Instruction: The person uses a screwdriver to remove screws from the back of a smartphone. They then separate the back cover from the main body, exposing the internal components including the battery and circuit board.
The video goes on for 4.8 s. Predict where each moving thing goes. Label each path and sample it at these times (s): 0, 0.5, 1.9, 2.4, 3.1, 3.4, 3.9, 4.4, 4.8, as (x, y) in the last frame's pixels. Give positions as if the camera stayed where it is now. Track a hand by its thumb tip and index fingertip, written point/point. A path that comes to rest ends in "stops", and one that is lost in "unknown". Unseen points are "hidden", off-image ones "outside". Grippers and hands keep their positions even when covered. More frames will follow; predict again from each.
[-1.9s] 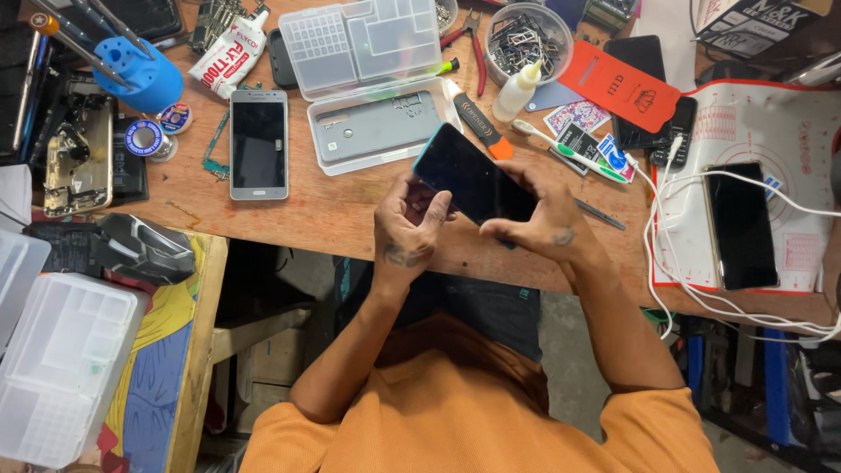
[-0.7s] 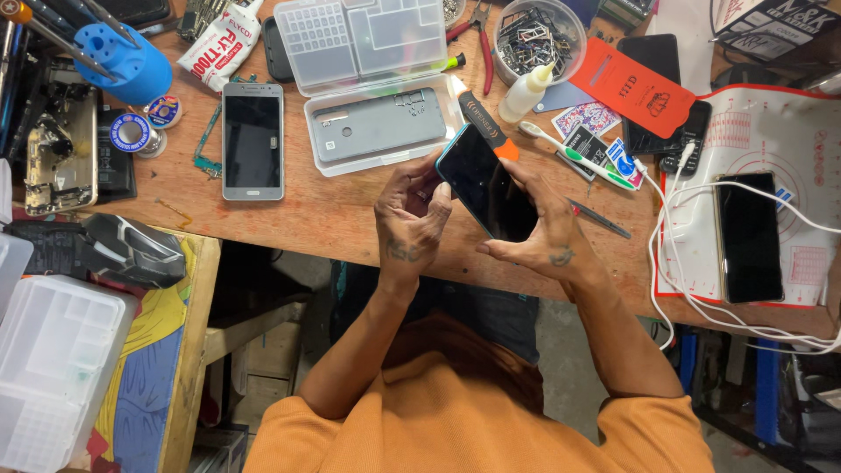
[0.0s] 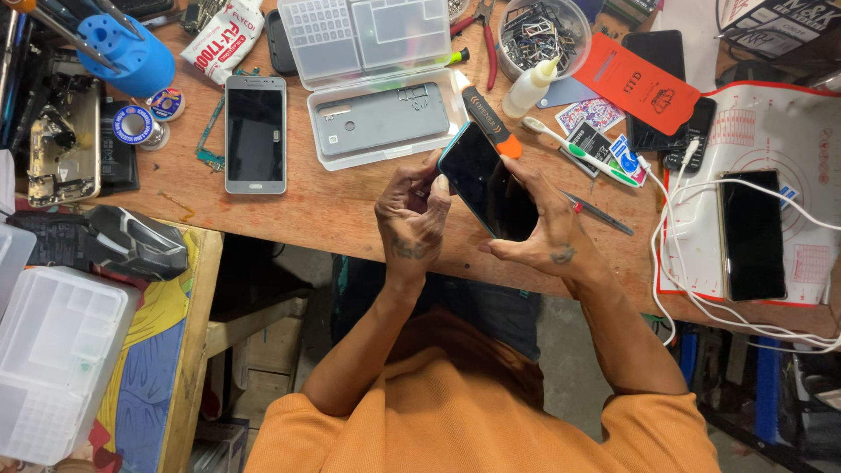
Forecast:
smartphone main body with black screen and battery: (488, 184) (484, 187) (485, 212) (485, 214) (487, 224) (495, 221) (498, 219) stops
left hand: (446, 179)/(445, 160) (433, 183)/(436, 170) (435, 211)/(436, 189) (431, 212)/(438, 173) (435, 196)/(444, 194) (440, 203)/(448, 200) (440, 213)/(448, 209) (444, 216)/(449, 217) (446, 218)/(450, 219)
right hand: (481, 252)/(501, 158) (479, 256)/(497, 162) (506, 254)/(493, 178) (508, 256)/(492, 181) (513, 260)/(489, 191) (526, 248)/(491, 184) (530, 239)/(486, 187) stops

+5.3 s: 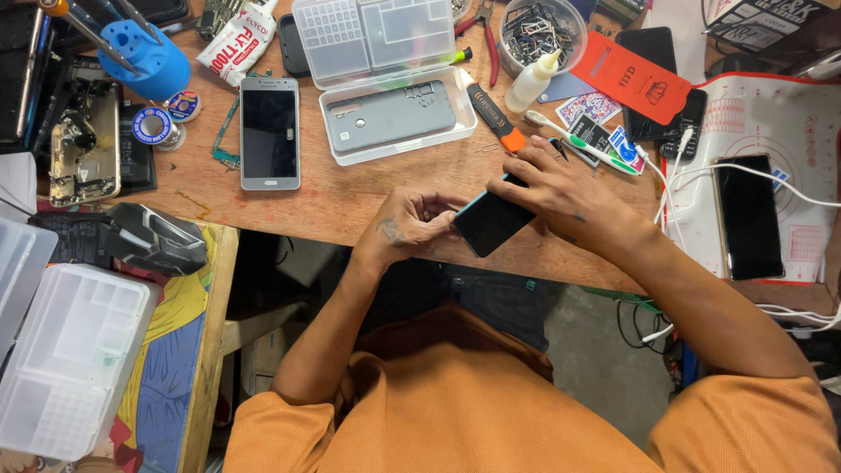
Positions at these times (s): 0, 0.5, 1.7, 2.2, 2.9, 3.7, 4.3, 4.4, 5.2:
smartphone main body with black screen and battery: (506, 206) (504, 209) (516, 155) (508, 161) (505, 162) (491, 183) (486, 191) (486, 193) (487, 199)
left hand: (453, 214)/(466, 206) (455, 216)/(466, 211) (496, 207)/(497, 177) (492, 191)/(492, 178) (481, 179)/(487, 168) (453, 167)/(459, 147) (435, 167)/(444, 162) (433, 172)/(443, 166) (431, 191)/(444, 168)
right hand: (540, 226)/(490, 182) (535, 214)/(486, 185) (497, 222)/(527, 137) (509, 212)/(511, 145) (483, 229)/(523, 139) (480, 252)/(515, 151) (489, 259)/(504, 154) (497, 261)/(503, 152) (513, 257)/(500, 164)

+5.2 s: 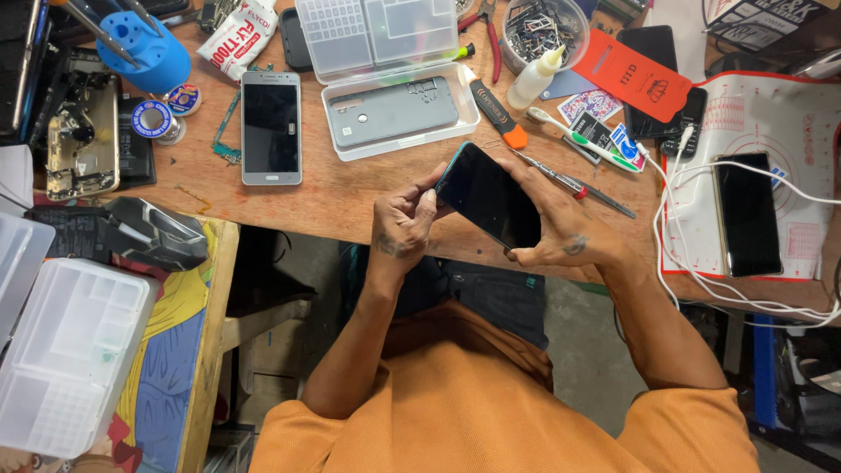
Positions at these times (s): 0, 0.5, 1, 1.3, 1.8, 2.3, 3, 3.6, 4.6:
smartphone main body with black screen and battery: (490, 198) (493, 199) (488, 205) (483, 214) (486, 216) (492, 215) (496, 202) (517, 166) (507, 183)
left hand: (434, 189)/(447, 166) (439, 199)/(448, 171) (439, 197)/(443, 185) (435, 197)/(448, 175) (432, 195)/(445, 184) (436, 198)/(449, 190) (445, 217)/(456, 184) (476, 219)/(481, 190) (482, 189)/(488, 164)
right hand: (515, 257)/(503, 164) (506, 252)/(496, 163) (503, 248)/(485, 172) (500, 255)/(476, 179) (506, 258)/(469, 180) (521, 240)/(475, 180) (533, 198)/(479, 161) (508, 218)/(536, 137) (482, 236)/(528, 141)

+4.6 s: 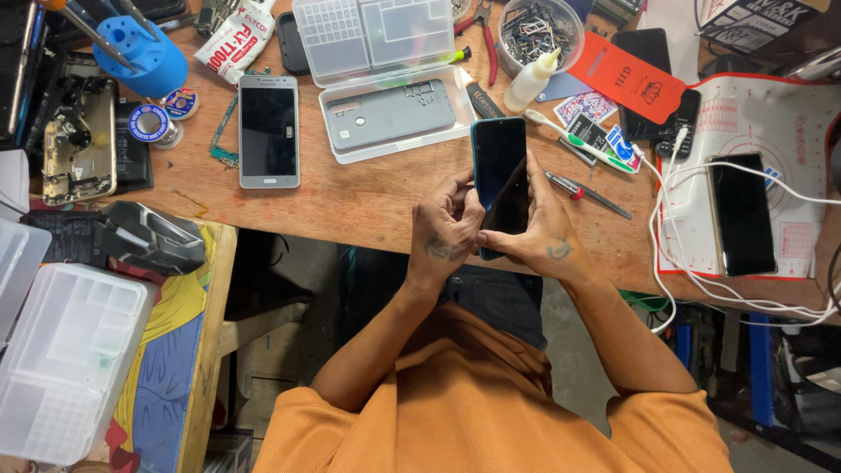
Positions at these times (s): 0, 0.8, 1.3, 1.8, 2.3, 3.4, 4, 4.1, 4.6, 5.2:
smartphone main body with black screen and battery: (501, 185) (494, 187) (488, 194) (487, 194) (486, 194) (484, 195) (512, 198) (520, 195) (539, 183) (550, 186)
teal-edged phone back housing frame: hidden hidden hidden hidden hidden (474, 208) (482, 204) (485, 204) (488, 213) (465, 187)
left hand: (477, 191)/(482, 166) (463, 175)/(473, 170) (448, 163)/(457, 138) (440, 168)/(454, 151) (436, 170)/(452, 158) (431, 169)/(453, 155) (433, 168)/(448, 149) (432, 168)/(447, 149) (442, 165)/(446, 158) (395, 140)/(405, 138)
right hand: (477, 237)/(521, 144) (473, 250)/(516, 142) (477, 254)/(505, 148) (468, 252)/(498, 147) (475, 257)/(494, 145) (484, 251)/(498, 150) (509, 234)/(497, 157) (528, 229)/(507, 166) (586, 194)/(541, 190) (606, 191)/(535, 159)

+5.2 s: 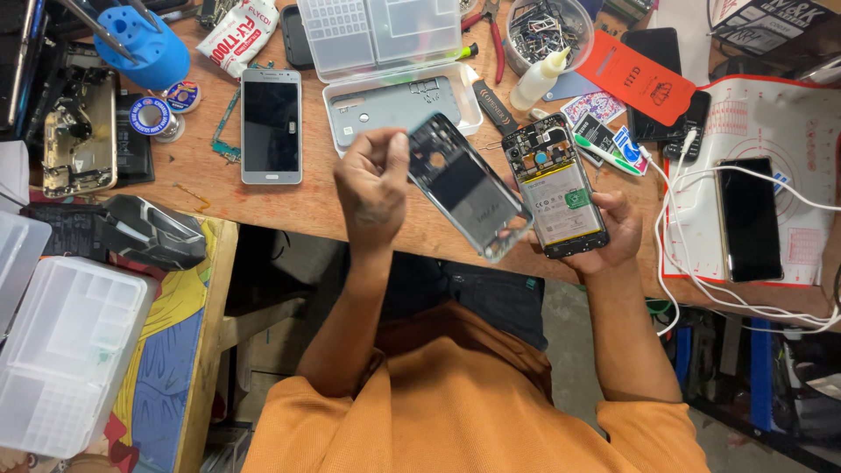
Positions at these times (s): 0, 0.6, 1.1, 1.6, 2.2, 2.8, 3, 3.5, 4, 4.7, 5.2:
smartphone main body with black screen and battery: (555, 187) (553, 190) (552, 196) (549, 194) (538, 196) (529, 200) (524, 199) (511, 187) (500, 187) stops
teal-edged phone back housing frame: (468, 187) (385, 97) (389, 106) (392, 109) (401, 109) stops
left hand: (398, 138)/(408, 136) (323, 93)/(317, 79) (338, 112)/(326, 104) (346, 126)/(330, 113) (366, 150)/(341, 112) (369, 148)/(342, 114) (359, 138)/(336, 117) (502, 188)/(497, 187) (487, 190)/(487, 196) stops
right hand: (612, 193)/(540, 159) (602, 200)/(530, 165) (599, 206)/(523, 171) (590, 201)/(529, 170) (570, 190)/(519, 180) (548, 196)/(523, 184) (529, 208)/(523, 185) (511, 194)/(509, 170) (526, 175)/(533, 168) (516, 181)/(524, 170) (518, 182)/(530, 175)

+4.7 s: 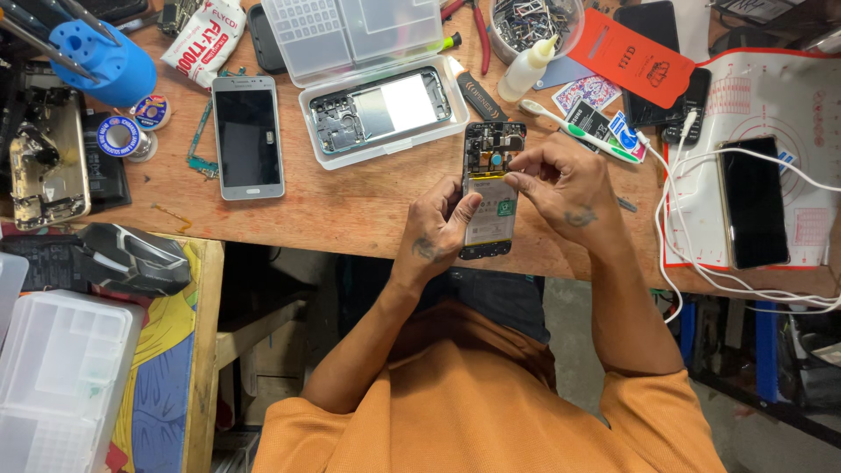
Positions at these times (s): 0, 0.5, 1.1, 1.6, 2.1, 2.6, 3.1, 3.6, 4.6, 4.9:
smartphone main body with black screen and battery: (490, 189) (493, 191) (491, 186) (486, 189) (483, 183) (470, 188) (466, 186) stops
left hand: (481, 195)/(483, 193) (481, 196)/(483, 197) (483, 195)/(475, 202) (486, 201)/(479, 194) (481, 199)/(473, 190) (493, 195)/(481, 176) (489, 189)/(478, 176) (480, 193)/(467, 183) (475, 213)/(500, 169) (469, 207)/(482, 157)
right hand: (508, 180)/(516, 168) (511, 180)/(523, 172) (507, 206)/(527, 179) (512, 204)/(511, 192) (508, 193)/(516, 189) (507, 196)/(514, 197) (495, 203)/(506, 188) (498, 198)/(510, 198) (508, 187)/(504, 186) (499, 197)/(503, 194)

